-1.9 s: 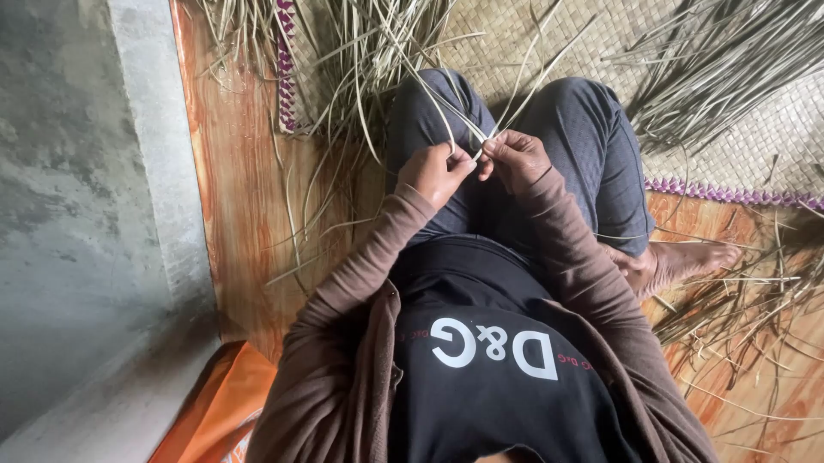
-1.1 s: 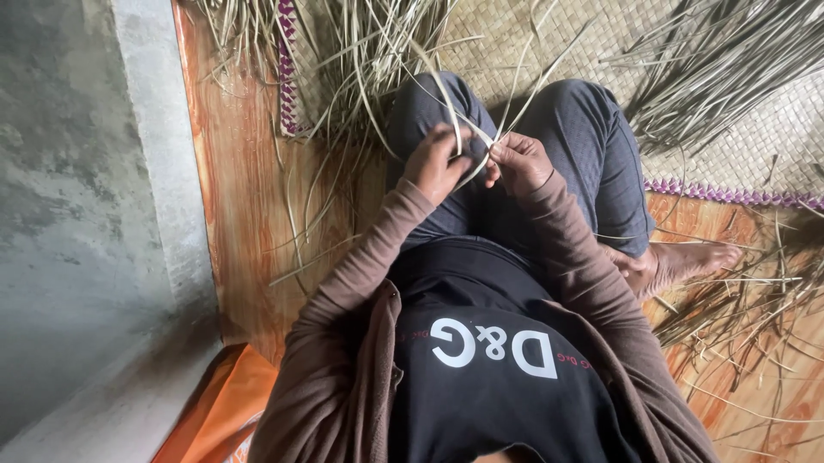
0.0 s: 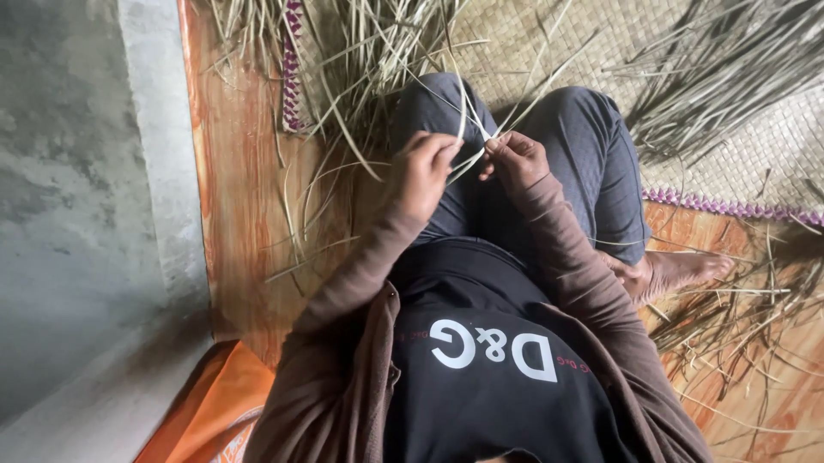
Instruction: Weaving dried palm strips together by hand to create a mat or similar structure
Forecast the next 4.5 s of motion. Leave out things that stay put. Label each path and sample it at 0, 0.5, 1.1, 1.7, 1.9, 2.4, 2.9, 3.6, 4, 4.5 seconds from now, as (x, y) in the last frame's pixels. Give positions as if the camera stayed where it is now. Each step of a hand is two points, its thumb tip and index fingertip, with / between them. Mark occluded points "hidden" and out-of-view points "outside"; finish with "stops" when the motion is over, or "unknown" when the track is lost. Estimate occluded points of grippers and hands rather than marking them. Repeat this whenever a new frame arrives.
woven palm strip piece: (488, 145) (475, 151) stops
left hand: (457, 145)/(458, 142) (467, 155)/(473, 153) (458, 154)/(464, 151) (473, 148)/(477, 144) (469, 145)/(474, 140) (458, 139)/(463, 140) (457, 130)/(462, 130) (463, 158)/(471, 145) (461, 163)/(476, 145) (468, 166)/(473, 147)
right hand: (490, 139)/(493, 149) (481, 148)/(486, 154) (476, 147)/(481, 154) (474, 148)/(480, 154) (475, 149)/(479, 157) (471, 154)/(476, 159) (473, 153)/(477, 160) stops

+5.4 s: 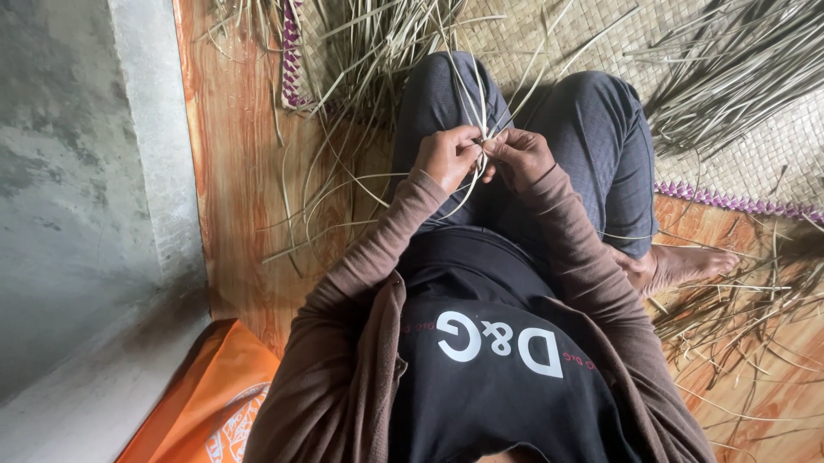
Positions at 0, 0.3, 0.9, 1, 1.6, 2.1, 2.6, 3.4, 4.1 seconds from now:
woven palm strip piece: (484, 141) (484, 141) (495, 135) (494, 134) (507, 126) (496, 127) (491, 130) (486, 131) (494, 130)
left hand: (477, 153)/(485, 140) (475, 147)/(486, 135) (499, 154)/(484, 152) (496, 157)/(486, 153) (305, 164)/(289, 167) (468, 167)/(472, 160) (463, 148)/(474, 136) (318, 50)/(346, 42) (434, 132)/(436, 116)
right hand: (482, 142)/(489, 151) (485, 139)/(490, 149) (496, 127)/(497, 140) (498, 130)/(499, 142) (509, 118)/(508, 131) (498, 119)/(499, 134) (489, 125)/(489, 138) (490, 136)/(491, 142) (494, 126)/(492, 137)

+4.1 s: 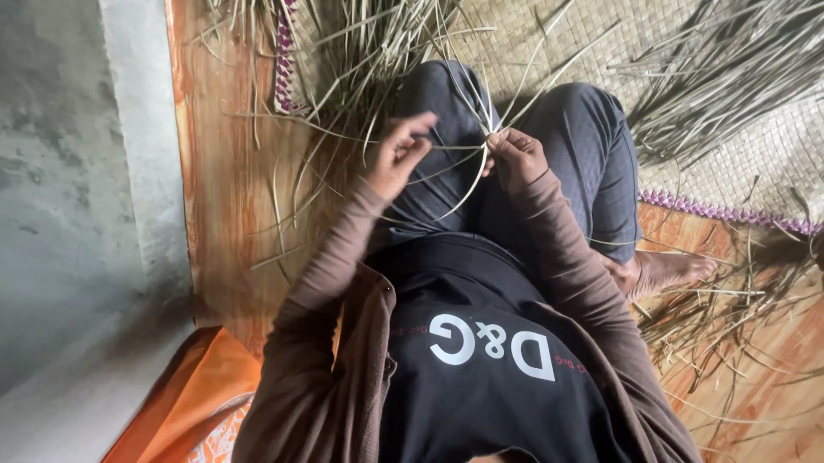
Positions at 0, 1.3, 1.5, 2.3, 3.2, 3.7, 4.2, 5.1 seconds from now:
woven palm strip piece: (489, 138) (468, 150) (467, 152) (467, 150) (476, 155) (474, 150) (471, 152) (467, 155)
left hand: (431, 139)/(434, 122) (459, 145)/(455, 145) (458, 147)/(458, 144) (466, 104)/(477, 103) (483, 138)/(475, 146) (443, 139)/(443, 136) (457, 160)/(464, 146) (458, 159)/(463, 151)
right hand: (490, 134)/(488, 145) (466, 155)/(471, 160) (465, 157)/(470, 164) (474, 155)/(474, 160) (470, 152)/(477, 159) (474, 150)/(477, 156) (470, 150)/(476, 157) (475, 160)/(473, 160)

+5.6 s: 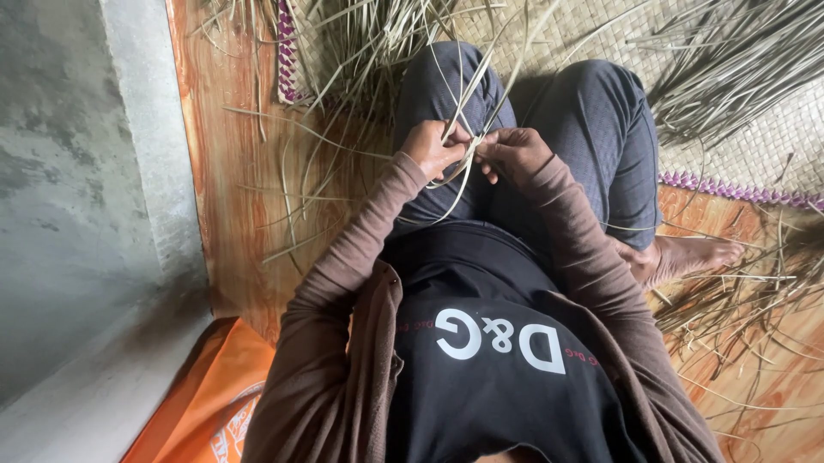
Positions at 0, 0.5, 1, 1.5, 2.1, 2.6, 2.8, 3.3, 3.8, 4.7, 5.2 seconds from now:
woven palm strip piece: (474, 143) (472, 145) (472, 148) (440, 142) (445, 123) (455, 122) (453, 125) (464, 112) (458, 125) (456, 134) (452, 133)
single dried palm strip: hidden hidden hidden hidden hidden hidden hidden (729, 214) (678, 168) (642, 186) (614, 193)
left hand: (461, 149)/(469, 142) (464, 148)/(468, 144) (466, 148)/(468, 146) (426, 135)/(421, 132) (453, 119)/(444, 125) (463, 116)/(456, 121) (462, 118)/(456, 124) (467, 107)/(463, 111) (464, 121)/(458, 127) (463, 130)/(455, 136) (457, 128)/(452, 134)
right hand: (481, 146)/(480, 148) (485, 150)/(484, 153) (488, 155)/(487, 158) (569, 196)/(569, 195) (681, 188)/(683, 189) (686, 143)/(695, 151) (695, 157)/(702, 159) (692, 203)/(713, 201) (653, 196)/(654, 184) (616, 203)/(623, 201) (576, 209)/(572, 212)

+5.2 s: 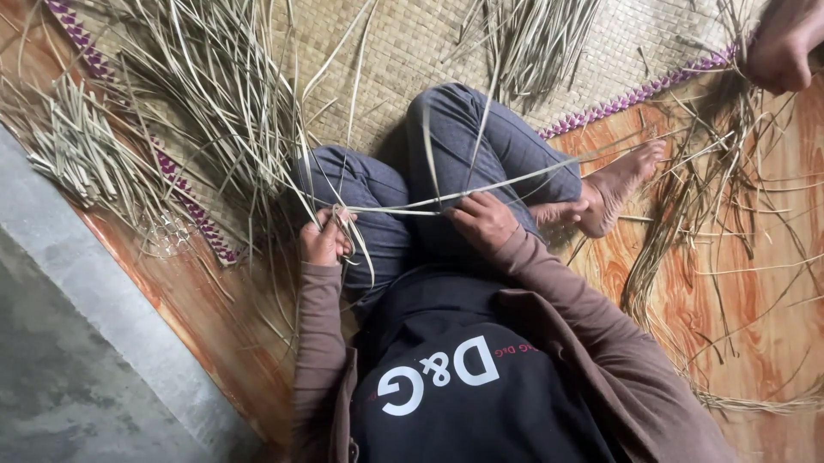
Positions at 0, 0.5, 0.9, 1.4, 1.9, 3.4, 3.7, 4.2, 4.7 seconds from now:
woven palm strip piece: (340, 215) (336, 216) (335, 209) (336, 208) (335, 206) (342, 200) (343, 198) (342, 198) (349, 196)
single dried palm strip: hidden hidden hidden hidden hidden (526, 128) (498, 127) (488, 138) (465, 243)
left hand: (340, 210)/(342, 215) (337, 210)/(339, 214) (334, 206)/(336, 209) (337, 202)/(338, 207) (334, 200)/(337, 204) (342, 195)/(343, 201) (342, 191)/(343, 198) (343, 193)/(345, 199) (349, 195)/(351, 196)
right hand: (447, 214)/(451, 216) (572, 75)/(580, 70) outside (556, 55)/(564, 67) (510, 85)/(513, 82) (534, 141)/(532, 136) (483, 172)/(486, 172) (472, 172)/(479, 174) (404, 328)/(394, 335)

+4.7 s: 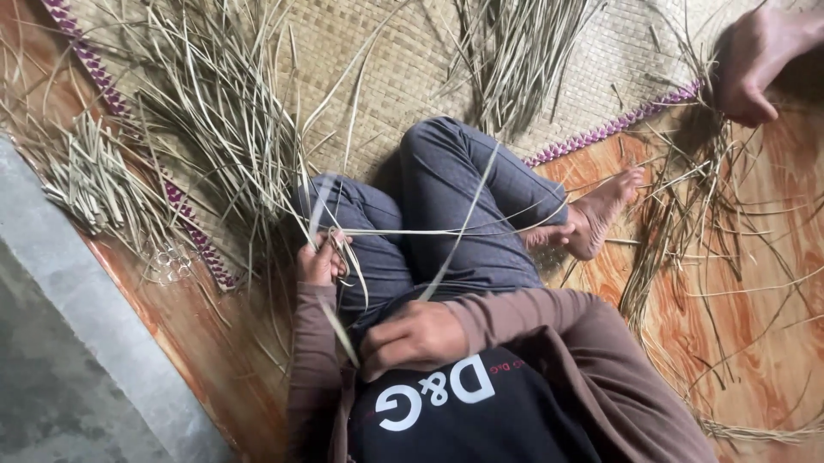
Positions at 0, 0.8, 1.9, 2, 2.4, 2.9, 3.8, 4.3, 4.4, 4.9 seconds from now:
woven palm strip piece: (336, 237) (331, 240) (331, 240) (331, 240) (336, 245) (365, 241) stops
single dried palm strip: (435, 283) (466, 177) (449, 170) (440, 167) (415, 189) (381, 216) (375, 233) (373, 241) (375, 240) (382, 232)
left hand: (336, 236)/(338, 236) (333, 236)/(335, 242) (332, 235)/(336, 240) (331, 235)/(335, 241) (335, 239)/(339, 244) (366, 242)/(366, 240) stops
right hand: (379, 367)/(369, 374) (498, 179)/(499, 178) (450, 212)/(448, 208) (440, 218)/(442, 214) (417, 219)/(421, 210) (388, 235)/(389, 231) (387, 236)/(380, 233) (379, 254)/(374, 246) (380, 252)/(376, 246) (392, 242)/(396, 236)

